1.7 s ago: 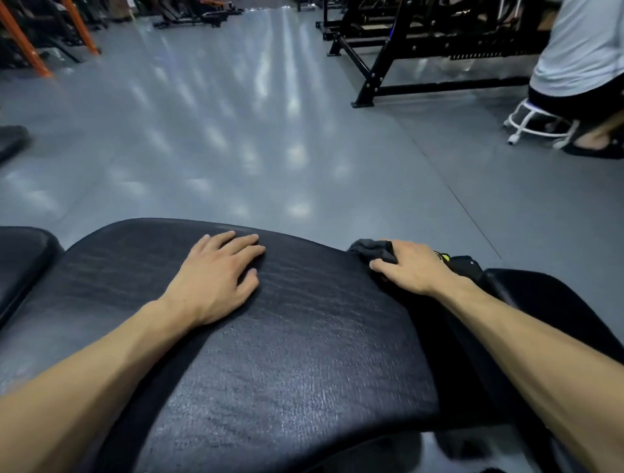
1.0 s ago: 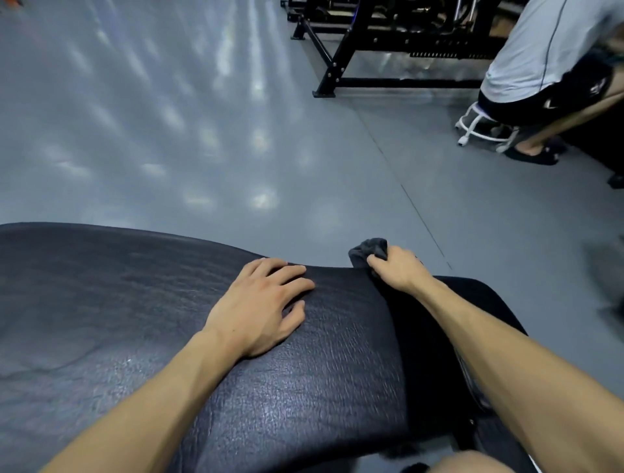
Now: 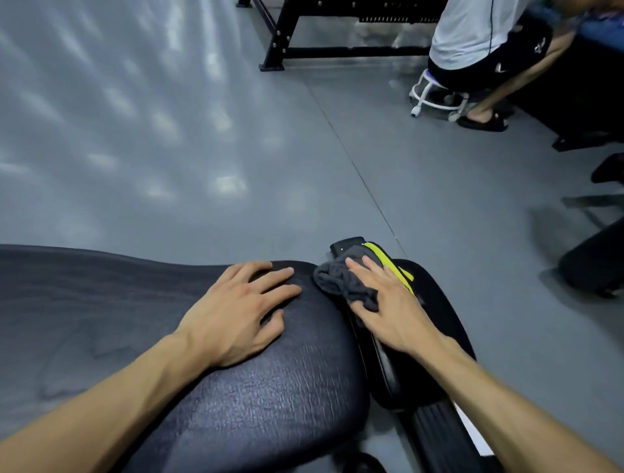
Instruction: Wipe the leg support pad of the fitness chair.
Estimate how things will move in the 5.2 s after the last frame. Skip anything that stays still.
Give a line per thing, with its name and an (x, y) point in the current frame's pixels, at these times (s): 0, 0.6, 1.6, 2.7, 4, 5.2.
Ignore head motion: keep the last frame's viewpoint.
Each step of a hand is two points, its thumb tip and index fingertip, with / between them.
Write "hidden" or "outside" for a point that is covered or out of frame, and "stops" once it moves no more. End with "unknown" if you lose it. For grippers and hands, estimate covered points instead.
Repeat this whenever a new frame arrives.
dark gray towel with yellow trim: (363, 274) (384, 243) (448, 276) (400, 298) (240, 287) outside
left hand: (278, 313)/(293, 291) (282, 310)/(296, 287) (282, 307)/(295, 289) (285, 308)/(294, 293) outside outside
right hand: (353, 302)/(347, 263) (378, 250)/(390, 260) (442, 281)/(437, 293) (381, 325)/(367, 283) (177, 289)/(189, 259) outside

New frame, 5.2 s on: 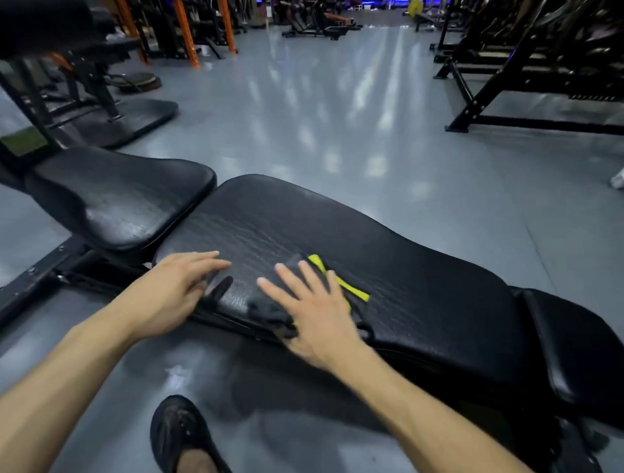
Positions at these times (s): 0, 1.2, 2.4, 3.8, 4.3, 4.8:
dark gray towel with yellow trim: (312, 295) (249, 211) (198, 272) (116, 164) (48, 181) (119, 146)
left hand: (198, 287)/(228, 266) (185, 190)/(206, 179) (121, 222)/(151, 214) (9, 165)/(35, 149) outside (59, 149)/(73, 140)
right hand: (280, 335)/(265, 278) (221, 236)/(212, 200) (165, 310)/(158, 252) (95, 175)/(88, 157) (23, 214)/(9, 203) (104, 147)/(107, 144)

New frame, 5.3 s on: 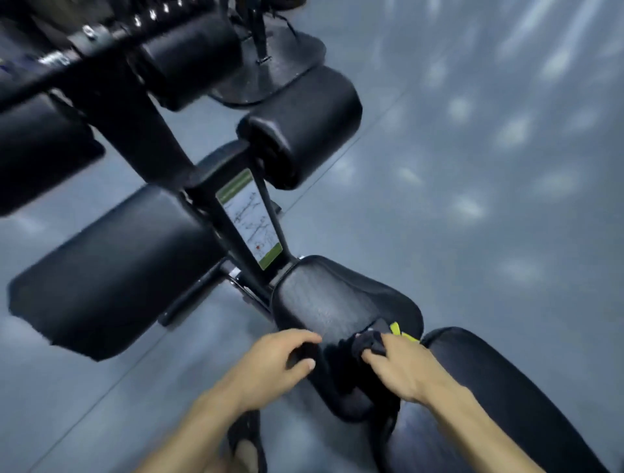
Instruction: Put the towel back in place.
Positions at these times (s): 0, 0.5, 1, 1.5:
dark gray towel with yellow trim: (375, 346) hidden hidden outside

